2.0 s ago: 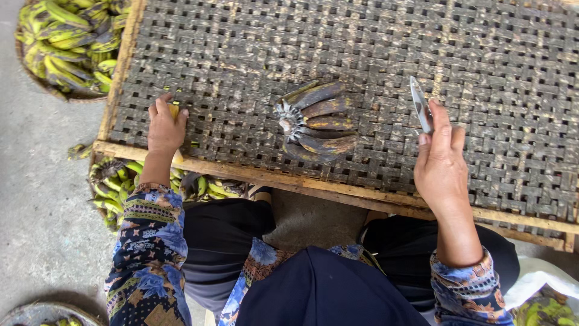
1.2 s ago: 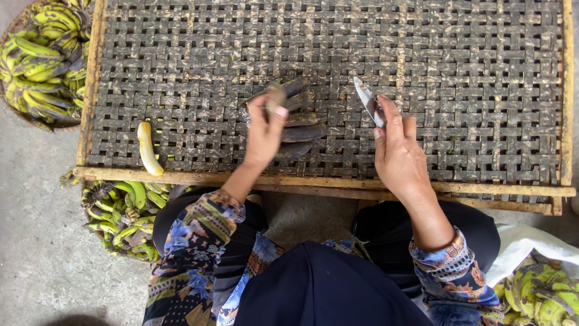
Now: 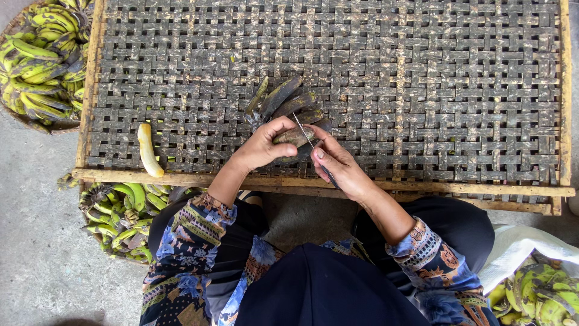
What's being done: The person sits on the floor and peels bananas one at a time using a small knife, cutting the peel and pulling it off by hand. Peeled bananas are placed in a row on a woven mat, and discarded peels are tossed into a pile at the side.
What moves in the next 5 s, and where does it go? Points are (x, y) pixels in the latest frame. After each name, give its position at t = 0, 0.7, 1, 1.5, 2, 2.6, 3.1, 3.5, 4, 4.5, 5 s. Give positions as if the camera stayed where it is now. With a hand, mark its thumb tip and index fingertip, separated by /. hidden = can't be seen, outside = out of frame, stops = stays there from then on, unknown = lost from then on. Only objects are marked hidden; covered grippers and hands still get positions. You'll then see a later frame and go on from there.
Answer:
small kitchen knife: (313, 147) (305, 143) (310, 148) (329, 142) (322, 134) (316, 136) (357, 133) (375, 124) (412, 129) (491, 217) (416, 200)
small banana: (293, 138) (297, 148) (290, 150) (233, 127) (254, 146) (273, 152) (321, 169) (337, 173) (340, 138) (305, 137) (321, 143)
banana peel: hidden hidden hidden (290, 135) (287, 135) (289, 144) (328, 155) (340, 141) (380, 126) (535, 193) outside
left hand: (298, 147)/(299, 134) (300, 160)/(297, 137) (296, 161)/(291, 138) (242, 131)/(232, 108) (241, 119)/(262, 113) (254, 125)/(271, 111) (316, 140)/(318, 145) (326, 130)/(329, 134) (335, 134)/(333, 124) (268, 105)/(304, 106) (302, 107)/(318, 107)
right hand: (316, 150)/(308, 127) (307, 153)/(308, 139) (315, 146)/(304, 149) (331, 136)/(325, 139) (317, 145)/(325, 123) (302, 147)/(300, 137) (340, 144)/(330, 142) (350, 135)/(343, 140) (400, 124)/(386, 127) outside/(561, 193) (578, 306)/(575, 315)

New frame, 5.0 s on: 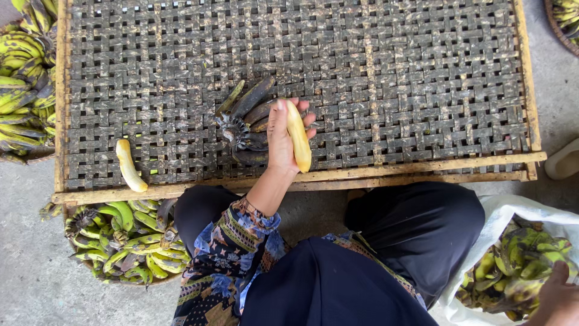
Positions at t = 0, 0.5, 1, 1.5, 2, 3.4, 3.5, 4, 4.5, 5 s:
small kitchen knife: (398, 180) (321, 173) (301, 171) (293, 161) (290, 143) (327, 97) (336, 98) (302, 111) (306, 114) (310, 119)
bunch of dark bananas: (250, 120) (250, 120) (250, 120) (250, 120) (250, 120) (250, 120) (250, 120) (256, 113) (258, 115) (262, 125)
small banana: (299, 136) (289, 138) (281, 139) (285, 142) (300, 156) (150, 165) stops
small banana: hidden hidden hidden hidden hidden (275, 130) (275, 130) (282, 127) (274, 139) (235, 116)
left hand: (277, 104)/(293, 102) (260, 110)/(276, 104) (251, 115)/(266, 109) (261, 117)/(276, 112) (282, 124)/(295, 124) (222, 127)/(211, 122) (274, 139)/(262, 132) (291, 145)/(276, 124) (266, 126)/(260, 116) (244, 112)/(234, 114)
right hand: (563, 262)/(561, 271) (335, 186)/(325, 163) (310, 184)/(311, 157) (307, 176)/(310, 150) (314, 161)/(311, 138) (335, 115)/(343, 82) (328, 113)/(345, 88) (285, 130)/(296, 123) (297, 131)/(297, 128) (301, 133)/(300, 129)

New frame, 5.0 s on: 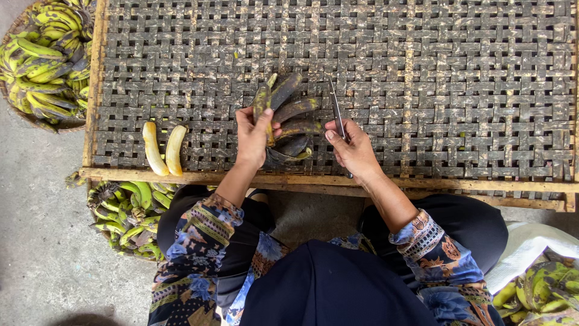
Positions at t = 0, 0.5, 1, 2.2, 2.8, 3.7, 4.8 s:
small kitchen knife: (338, 121) (324, 125) (335, 124) (341, 139) (348, 130) (412, 117) (388, 127)
bunch of dark bananas: (288, 121) (288, 121) (276, 124) (258, 125) stops
small banana: (263, 110) (279, 103) (271, 101) (329, 137) (343, 135) (286, 103) (326, 148)
banana peel: hidden hidden hidden hidden hidden (367, 118) (352, 135)
left hand: (272, 107)/(261, 107) (285, 115)/(275, 104) (264, 129)/(249, 108) (328, 146)/(331, 120) (345, 149)/(343, 116) (259, 98)/(274, 85) (303, 129)/(324, 131)
right hand: (327, 135)/(327, 130) (329, 129)/(317, 122) (329, 130)/(322, 124) (349, 153)/(350, 116) (358, 146)/(358, 123) (424, 115)/(406, 123) (360, 136)/(363, 136)

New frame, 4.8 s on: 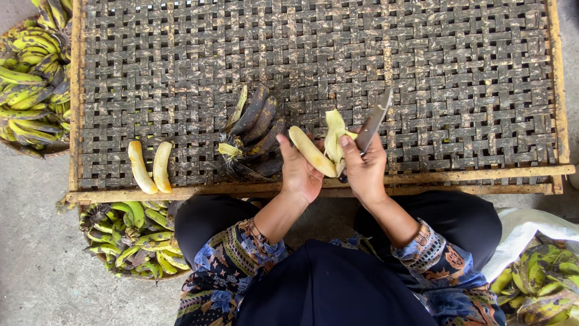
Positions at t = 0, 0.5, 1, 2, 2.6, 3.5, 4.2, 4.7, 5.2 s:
small kitchen knife: (371, 127) hidden hidden (303, 187) (294, 174) (294, 157) (295, 152) (343, 108) (350, 114)
bunch of dark bananas: (252, 134) (252, 134) (252, 134) (252, 134) (252, 134) (252, 134) (252, 134) (252, 134) (244, 124)
small banana: (312, 152) (301, 134) (294, 149) (280, 152) (288, 156) (306, 171) (268, 195) (171, 174) (169, 163)
small banana: hidden hidden hidden hidden hidden (256, 144) (256, 144) (256, 144) (263, 113)
banana peel: (337, 138) outside hidden hidden hidden hidden hidden hidden hidden
left hand: (289, 135)/(310, 135) (305, 125)/(298, 104) (269, 116)/(290, 100) (246, 129)/(257, 118) (254, 128)/(269, 120) (291, 131)/(305, 133) (254, 155)/(279, 148) (180, 135)/(158, 123) (282, 125)/(271, 118)
right hand: (344, 138)/(347, 137) outside outside (313, 203)/(315, 172) (310, 190)/(312, 163) (316, 170)/(315, 146) (306, 163)/(280, 148) (349, 124)/(351, 92) (349, 132)/(362, 96)

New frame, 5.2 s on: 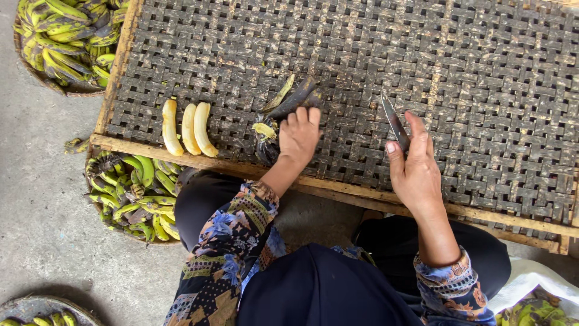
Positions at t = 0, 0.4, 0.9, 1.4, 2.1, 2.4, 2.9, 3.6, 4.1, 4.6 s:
small kitchen knife: (396, 126) (415, 131) (399, 147) (386, 143) (390, 134) (440, 144) (387, 137) (363, 158) (409, 141) (418, 142)
small banana: (308, 105) (320, 102) (367, 141) (379, 147) (385, 150) (357, 113) (363, 140) (358, 145) (367, 162) (374, 157)
banana peel: hidden hidden hidden hidden hidden (410, 125) (387, 142) (368, 146) (374, 142) (386, 149)
left hand: (317, 122)/(309, 112) (326, 106)/(310, 98) (360, 110)/(372, 129) (378, 146)/(377, 137) (369, 151)/(382, 131) (355, 124)/(350, 94) (345, 121)/(360, 115) (347, 142)/(357, 140) (353, 138)/(365, 137) (369, 146)/(369, 127)
right hand: (391, 143)/(414, 112) (402, 146)/(432, 117) (405, 152)/(403, 126) (393, 159)/(399, 134) (396, 149)/(391, 144) (457, 133)/(443, 137) (375, 151)/(391, 137) (368, 156)/(379, 146) (383, 150)/(380, 147) (394, 149)/(391, 146)

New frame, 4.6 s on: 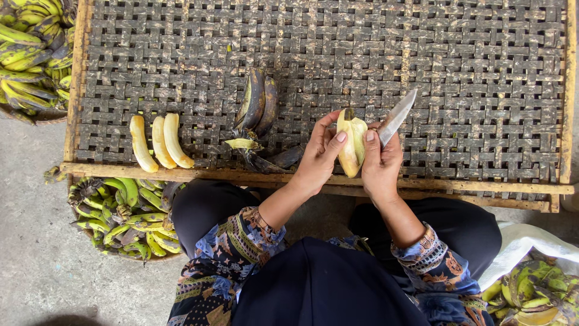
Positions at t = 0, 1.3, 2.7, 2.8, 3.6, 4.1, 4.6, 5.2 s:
small kitchen knife: (393, 123) hidden (313, 170) (312, 168) (303, 150) (312, 136) (335, 126) (449, 97)
small banana: (347, 147) (331, 149) (298, 133) (299, 133) (307, 142) (319, 156) (309, 160) (187, 133)
banana peel: (359, 136) (538, 316) hidden hidden hidden hidden hidden hidden
left hand: (344, 134)/(343, 114) (323, 118)/(343, 115) (269, 108)/(282, 99) (270, 109)/(283, 99) (284, 114)/(298, 109) (314, 122)/(324, 124) (298, 126)/(323, 123) (205, 128)/(187, 114)

